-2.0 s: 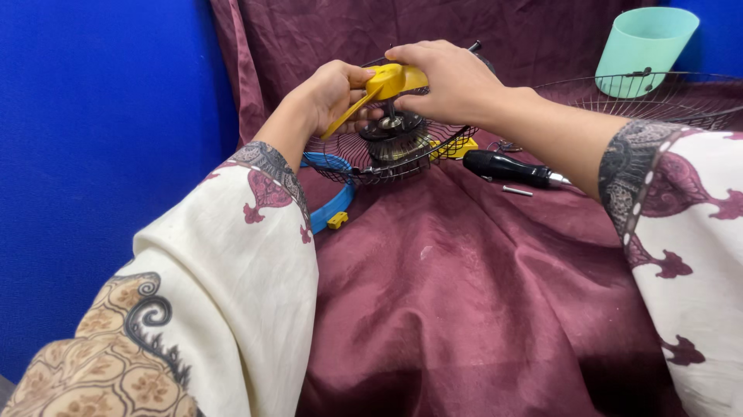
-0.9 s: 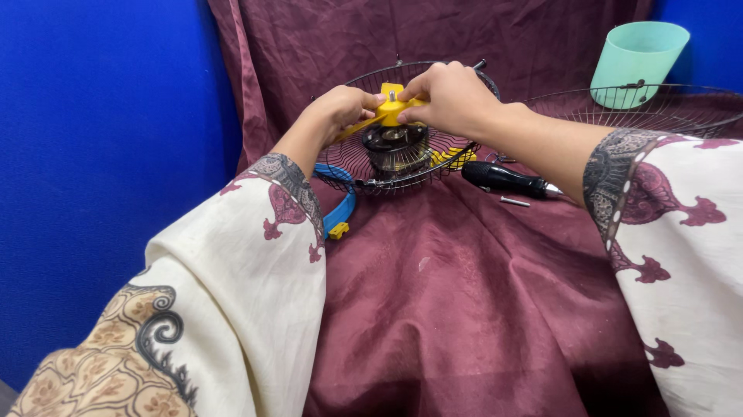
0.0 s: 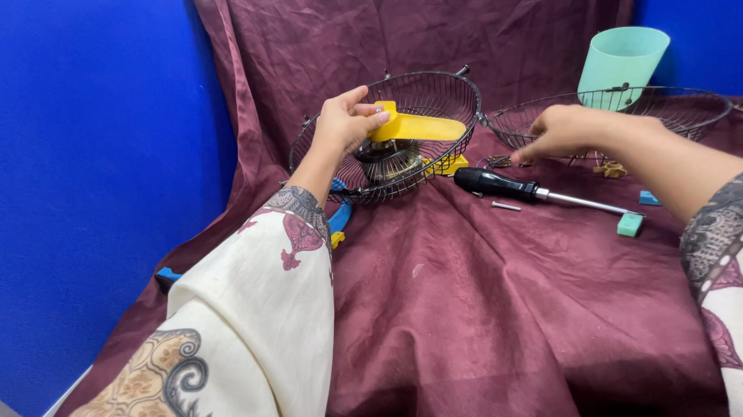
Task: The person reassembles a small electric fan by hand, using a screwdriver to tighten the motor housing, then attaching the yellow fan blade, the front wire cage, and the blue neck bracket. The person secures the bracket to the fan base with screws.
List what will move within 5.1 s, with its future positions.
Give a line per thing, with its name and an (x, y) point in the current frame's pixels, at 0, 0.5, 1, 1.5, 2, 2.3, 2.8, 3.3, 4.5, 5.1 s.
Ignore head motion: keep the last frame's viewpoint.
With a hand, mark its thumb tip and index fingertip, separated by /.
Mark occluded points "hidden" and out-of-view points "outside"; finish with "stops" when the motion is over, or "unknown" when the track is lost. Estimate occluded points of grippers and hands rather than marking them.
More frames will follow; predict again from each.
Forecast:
yellow fan blade: (389, 123) (397, 114) (394, 113) (394, 117) (394, 117) (394, 117) (394, 117) (400, 116) stops
front wire cage: (615, 118) (592, 75) (538, 12) (391, 50) (380, 86) (391, 89) (397, 97) (400, 97) (401, 100) (401, 104)
left hand: (386, 113)/(366, 85) (381, 108)/(377, 86) (376, 107)/(374, 91) (275, 36)/(295, 67) (288, 97)/(301, 118) (302, 93)/(311, 112) (298, 102)/(309, 111) (315, 110)/(325, 158) (326, 107)/(332, 143) (301, 132)/(331, 147)
right hand: (520, 149)/(538, 132) (538, 41)/(538, 43) outside/(528, 17) outside (430, 65)/(455, 99) (451, 65)/(461, 103) (461, 62)/(480, 75) (464, 71)/(461, 83) (472, 109)/(483, 118) (482, 114)/(485, 111)

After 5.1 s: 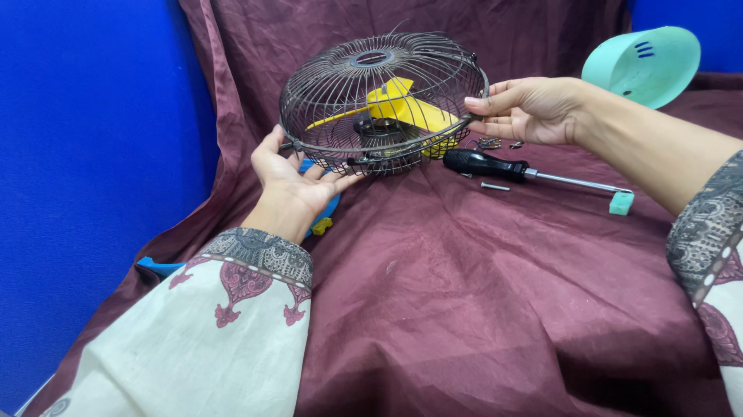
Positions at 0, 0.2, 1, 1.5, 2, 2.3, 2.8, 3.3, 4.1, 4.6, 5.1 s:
yellow fan blade: (390, 104) (386, 104) (387, 104) (391, 100) (386, 105) (379, 106) (385, 105) (385, 99) (376, 102) (355, 99) (357, 107)
rear wire cage with motor: (383, 138) (380, 137) (382, 137) (386, 135) (382, 139) (386, 137) (389, 136) (390, 132) (399, 130) (375, 128) (380, 139)
front wire cage: (383, 90) (380, 90) (384, 86) (389, 80) (384, 86) (372, 85) (387, 83) (389, 79) (388, 87) (365, 86) (370, 96)
left hand: (281, 122)/(316, 137) (286, 146)/(314, 144) (288, 147)/(328, 154) (287, 142)/(323, 150) (303, 107)/(278, 149) (319, 99)/(289, 143) (327, 95)/(287, 125) (325, 92)/(286, 122) (315, 91)/(330, 115) (281, 102)/(301, 110) (284, 99)/(307, 115)
right hand: (473, 99)/(476, 96) (471, 100)/(474, 94) (469, 105)/(478, 101) (467, 115)/(477, 108) (442, 129)/(469, 127) (519, 34)/(519, 85) (493, 26)/(485, 49) (475, 13)/(466, 51) (490, 39)/(484, 46) (474, 47)/(462, 59) (475, 55)/(471, 72)

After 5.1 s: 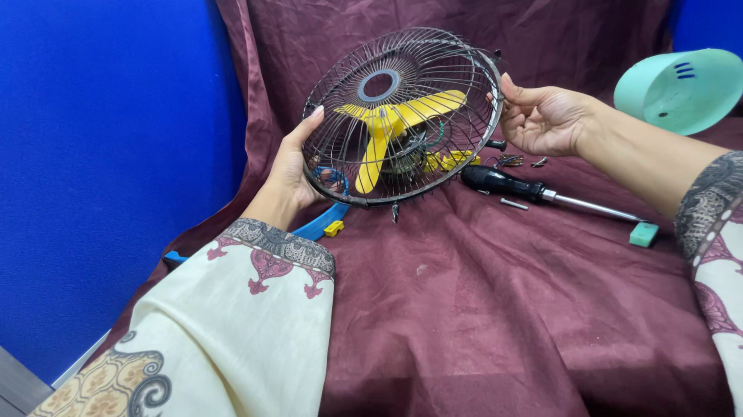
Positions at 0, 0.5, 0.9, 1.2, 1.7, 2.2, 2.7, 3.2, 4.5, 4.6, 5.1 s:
yellow fan blade: (387, 120) (390, 117) (401, 116) (400, 121) (401, 117) (403, 116) (402, 113) (403, 115) (394, 117) (394, 118) (383, 125)
rear wire cage with motor: (406, 152) (411, 146) (428, 146) (406, 149) (405, 152) (406, 151) (407, 149) (407, 150) (403, 150) (404, 149) (397, 143)
front wire cage: (398, 110) (405, 105) (402, 102) (399, 108) (409, 112) (411, 109) (408, 107) (410, 107) (393, 107) (403, 108) (385, 96)
left hand: (316, 110)/(337, 126) (355, 100)/(314, 75) (426, 183)/(451, 91) (386, 192)/(406, 113) (357, 196)/(386, 116) (355, 193)/(382, 115) (378, 201)/(379, 109) (376, 192)/(382, 111) (397, 195)/(382, 113) (397, 194)/(380, 111) (374, 160)/(337, 104)
right hand: (505, 74)/(500, 90) (505, 78)/(504, 98) (519, 79)/(511, 107) (523, 52)/(506, 79) (517, 73)/(506, 84) (510, 79)/(503, 86) (511, 83)/(502, 91) (510, 85)/(505, 92) (453, 91)/(444, 85) (492, 51)/(485, 61) (512, 191)/(522, 186)

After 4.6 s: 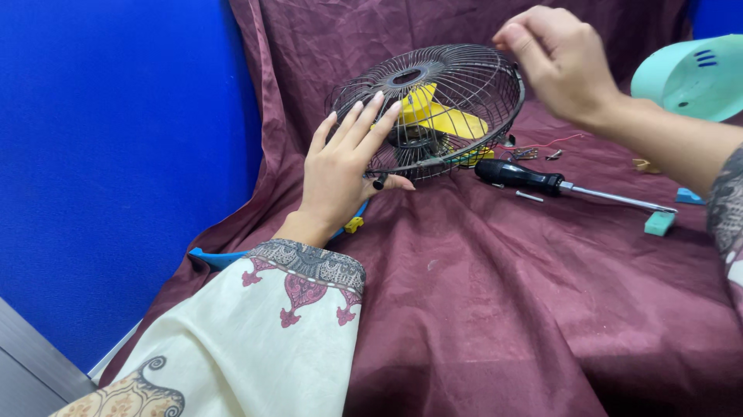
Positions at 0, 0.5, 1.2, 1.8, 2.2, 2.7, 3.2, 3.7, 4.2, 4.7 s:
yellow fan blade: (420, 108) (405, 116) (393, 124) (428, 118) stops
front wire cage: (425, 98) (406, 88) (391, 86) (427, 86) stops
black-handled screwdriver: (555, 184) (567, 189) (583, 189) (614, 189) (614, 189) (614, 189) (614, 189) (614, 189) hidden hidden
curved blue neck bracket: (221, 259) (221, 259) (221, 259) (221, 259) (296, 218) (458, 171) (461, 178) (497, 130) (477, 158) (473, 171)
yellow plastic clamp half: (454, 158) (454, 158) (444, 170) (459, 189) (471, 163) (508, 147) (504, 145) (553, 116) (489, 142) (477, 155)
left hand: (412, 188)/(396, 104) (388, 153)/(351, 98) (396, 118)/(364, 77) (373, 203)/(324, 159) (371, 186)/(354, 184) (443, 189)/(424, 194) (464, 192)/(448, 178) (502, 151)/(491, 135) (484, 173)/(467, 153) (479, 182)/(457, 169)
right hand: (511, 40)/(503, 50) (530, 184)/(540, 179) (454, 182)/(441, 147) (465, 199)/(459, 176) (481, 168)/(477, 147) (501, 168)/(491, 131) (505, 164)/(496, 122) (552, 118)/(539, 101) (510, 155)/(488, 151) (509, 153)/(476, 142)

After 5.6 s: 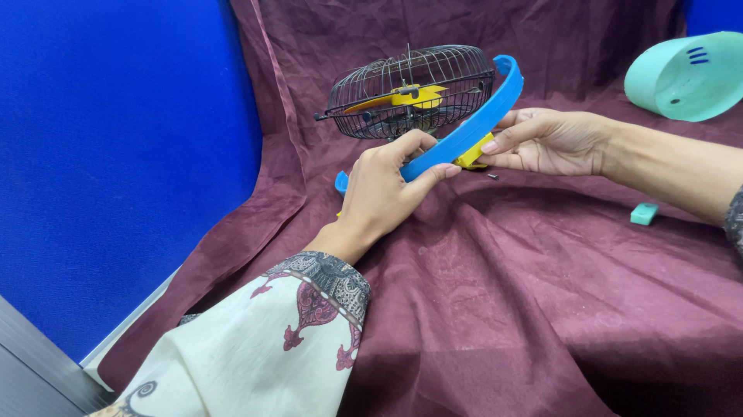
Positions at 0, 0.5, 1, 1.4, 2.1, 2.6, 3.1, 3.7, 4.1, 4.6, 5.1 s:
curved blue neck bracket: (447, 151) (451, 166) (451, 166) (451, 168) (440, 120) (439, 122) (418, 126) (468, 103) (447, 117) (457, 117) (446, 122)
yellow plastic clamp half: (472, 149) (468, 159) (465, 148) (463, 144) (471, 97) (460, 102) (460, 116) (420, 139) (413, 148) (428, 142) (425, 143)
left hand: (456, 170)/(440, 154) (455, 185)/(446, 168) (446, 184)/(443, 171) (445, 186)/(445, 173) (430, 135)/(401, 110) (450, 149)/(430, 100) (451, 133)/(434, 101) (400, 129)/(419, 132) (422, 137)/(420, 136) (428, 144)/(433, 137) (425, 115)/(422, 118)
right hand: (492, 145)/(467, 132) (484, 134)/(464, 138) (482, 117)/(467, 130) (480, 121)/(465, 124) (484, 95)/(475, 80) (484, 79)/(471, 90) (490, 83)/(480, 110) (505, 82)/(492, 95) (495, 88)/(479, 99) (503, 88)/(495, 101) (491, 88)/(478, 107)

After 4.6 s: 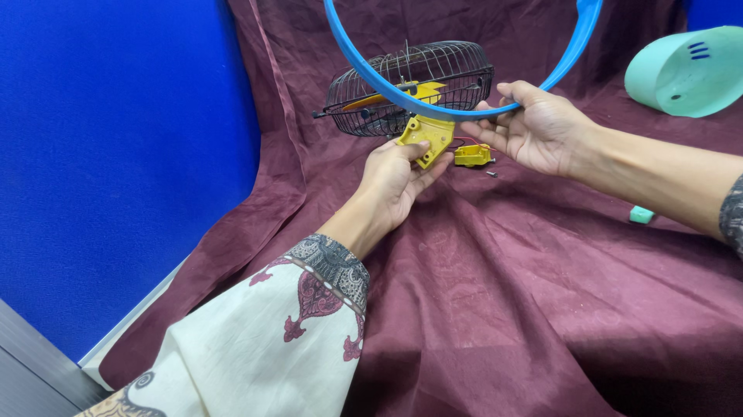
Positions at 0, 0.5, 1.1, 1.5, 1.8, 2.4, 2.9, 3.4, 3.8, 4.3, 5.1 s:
curved blue neck bracket: (455, 115) (443, 120) (431, 125) (429, 116) (420, 116) (374, 128) (385, 142) (400, 127) (411, 129) (413, 129) (412, 135)
yellow plastic clamp half: (426, 140) (422, 141) (389, 134) (393, 132) (392, 134) (406, 156) (412, 175) (407, 145) (404, 148) (409, 148) (412, 155)
yellow plastic clamp half: (472, 155) (472, 155) (466, 154) (480, 158) (480, 135) (427, 134) (425, 152) (432, 149) stops
left hand: (425, 142)/(431, 135) (423, 112)/(420, 116) (397, 104)/(386, 114) (403, 102)/(389, 111) (405, 109)/(387, 114) (398, 117)/(398, 114) (396, 133)/(426, 131) (442, 120)/(420, 119) (445, 134)/(412, 116) (449, 146)/(411, 125) (446, 162)/(420, 136)
right hand: (501, 86)/(493, 98) (489, 85)/(476, 105) (484, 177)/(492, 158) (482, 139)/(480, 145) (475, 96)/(478, 112) (443, 118)/(432, 107) (427, 186)/(423, 129) (430, 173)/(434, 125) (435, 183)/(439, 132) (428, 185)/(439, 138) (451, 178)/(438, 141)

